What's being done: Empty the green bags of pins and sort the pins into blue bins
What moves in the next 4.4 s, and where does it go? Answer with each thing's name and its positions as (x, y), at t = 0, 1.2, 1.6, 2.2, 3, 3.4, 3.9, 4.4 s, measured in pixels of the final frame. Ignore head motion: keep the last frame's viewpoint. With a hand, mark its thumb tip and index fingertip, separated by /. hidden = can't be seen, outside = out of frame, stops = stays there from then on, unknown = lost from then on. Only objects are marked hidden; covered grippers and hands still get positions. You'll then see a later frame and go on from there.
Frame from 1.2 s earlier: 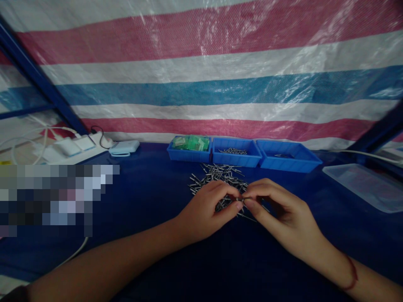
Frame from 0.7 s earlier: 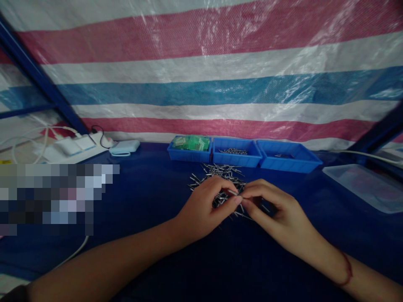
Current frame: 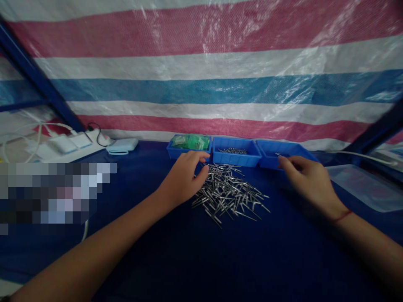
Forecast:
silver metal pin: hidden (229, 184) (241, 194) (240, 195) (271, 152) (279, 155) hidden hidden
left hand: (206, 168)/(209, 160) (228, 184)/(229, 189) (240, 199)/(243, 202) (242, 202)/(243, 201) (237, 195)/(234, 182) (214, 173)/(216, 162) (198, 171)/(195, 172) (237, 195)/(238, 197)
right hand: (277, 158)/(278, 169) (246, 192)/(243, 185) (247, 199)/(244, 198) (249, 202)/(247, 200) (276, 162)/(274, 167) (281, 156)/(279, 160) (251, 184)/(249, 186) (246, 194)/(241, 188)

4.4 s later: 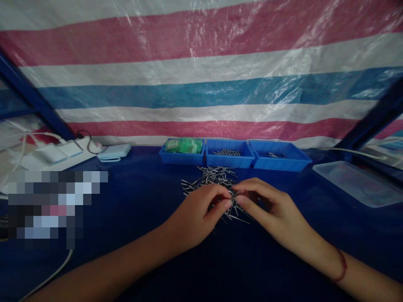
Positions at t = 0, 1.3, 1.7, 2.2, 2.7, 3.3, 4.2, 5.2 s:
silver metal pin: (231, 195) (228, 196) (266, 148) hidden hidden hidden hidden hidden
silver metal pin: hidden hidden hidden hidden hidden (237, 202) (231, 201) (272, 154)
left hand: (229, 200)/(230, 201) (231, 201)/(230, 199) (222, 189)/(219, 182) (195, 169)/(199, 166) (196, 180)/(196, 182) (235, 207)/(236, 206) (232, 206)/(233, 204) (214, 184)/(216, 174)
right hand: (238, 198)/(232, 192) (239, 202)/(237, 202) (275, 157)/(271, 159) (263, 166)/(259, 162) (244, 187)/(239, 184) (240, 203)/(236, 201) (243, 204)/(240, 205) (279, 152)/(271, 164)

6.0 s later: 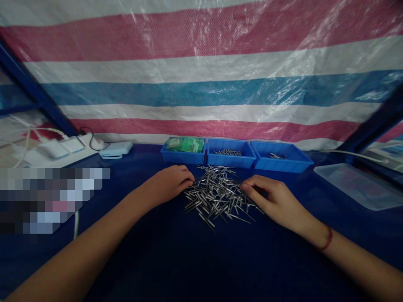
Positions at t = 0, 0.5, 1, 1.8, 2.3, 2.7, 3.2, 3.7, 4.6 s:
silver metal pin: hidden hidden (234, 203) (235, 203) (236, 203) (226, 201) (267, 151) hidden hidden
left hand: (192, 182)/(195, 184) (208, 177)/(209, 183) (233, 204)/(233, 215) (239, 209)/(239, 220) (238, 210)/(236, 213) (231, 205)/(229, 203) (229, 198)/(228, 186) (197, 175)/(199, 176) (207, 183)/(208, 184)
right hand: (243, 187)/(243, 195) (239, 192)/(238, 198) (238, 207)/(233, 204) (237, 206)/(236, 208) (238, 204)/(235, 204) (237, 201)/(236, 199) (272, 161)/(270, 168) (267, 162)/(266, 170) (244, 185)/(242, 192)

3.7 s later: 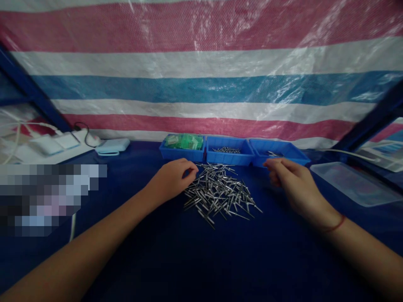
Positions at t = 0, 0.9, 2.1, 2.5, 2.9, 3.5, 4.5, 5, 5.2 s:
silver metal pin: hidden hidden (235, 197) (233, 196) (228, 193) (258, 152) hidden hidden hidden
silver metal pin: hidden hidden hidden hidden hidden hidden hidden (194, 178) (227, 194)
left hand: (196, 172)/(198, 174) (205, 180)/(207, 181) (236, 203)/(236, 210) (234, 201)/(235, 201) (232, 198)/(232, 195) (223, 184)/(219, 175) (189, 183)/(188, 185) (191, 176)/(196, 178) (221, 190)/(226, 193)
right hand: (266, 160)/(264, 168) (243, 182)/(241, 189) (239, 199)/(237, 200) (239, 200)/(234, 198) (239, 197)/(237, 197) (265, 160)/(262, 164) (246, 185)/(242, 189) (244, 189)/(240, 193) (237, 196)/(232, 190)

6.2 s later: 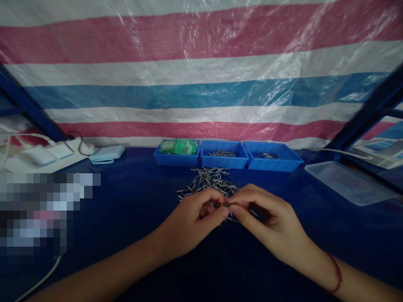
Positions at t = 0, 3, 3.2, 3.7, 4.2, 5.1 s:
left hand: (229, 209)/(229, 211) (191, 183)/(190, 184) (189, 182)/(188, 187) (190, 183)/(189, 188) (211, 192)/(215, 194) (214, 191)/(219, 191)
right hand: (233, 208)/(228, 209) (214, 231)/(185, 244) (217, 187)/(215, 194) (214, 202)/(211, 207) (216, 199)/(213, 201) (219, 198)/(216, 204)

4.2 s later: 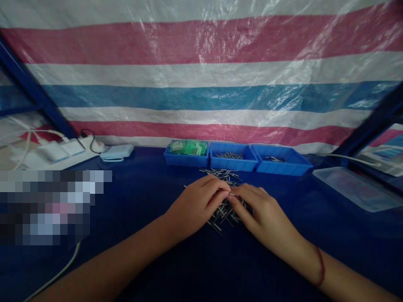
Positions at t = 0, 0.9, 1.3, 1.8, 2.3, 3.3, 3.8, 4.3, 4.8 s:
silver metal pin: (231, 194) (233, 192) (237, 191) (272, 156) hidden hidden hidden hidden hidden
left hand: (227, 192)/(231, 194) (230, 191)/(234, 191) (230, 191)/(233, 193) (209, 174)/(214, 169) (207, 190)/(209, 190) (218, 204)/(221, 203) (215, 192)/(226, 191) (230, 190)/(232, 186) (236, 195)/(237, 196)
right hand: (231, 199)/(227, 201) (235, 198)/(232, 203) (245, 197)/(242, 202) (281, 154)/(281, 156) (245, 182)/(240, 182) (241, 188)/(236, 193) (239, 188)/(234, 191) (231, 199)/(228, 198) (238, 197)/(234, 193)

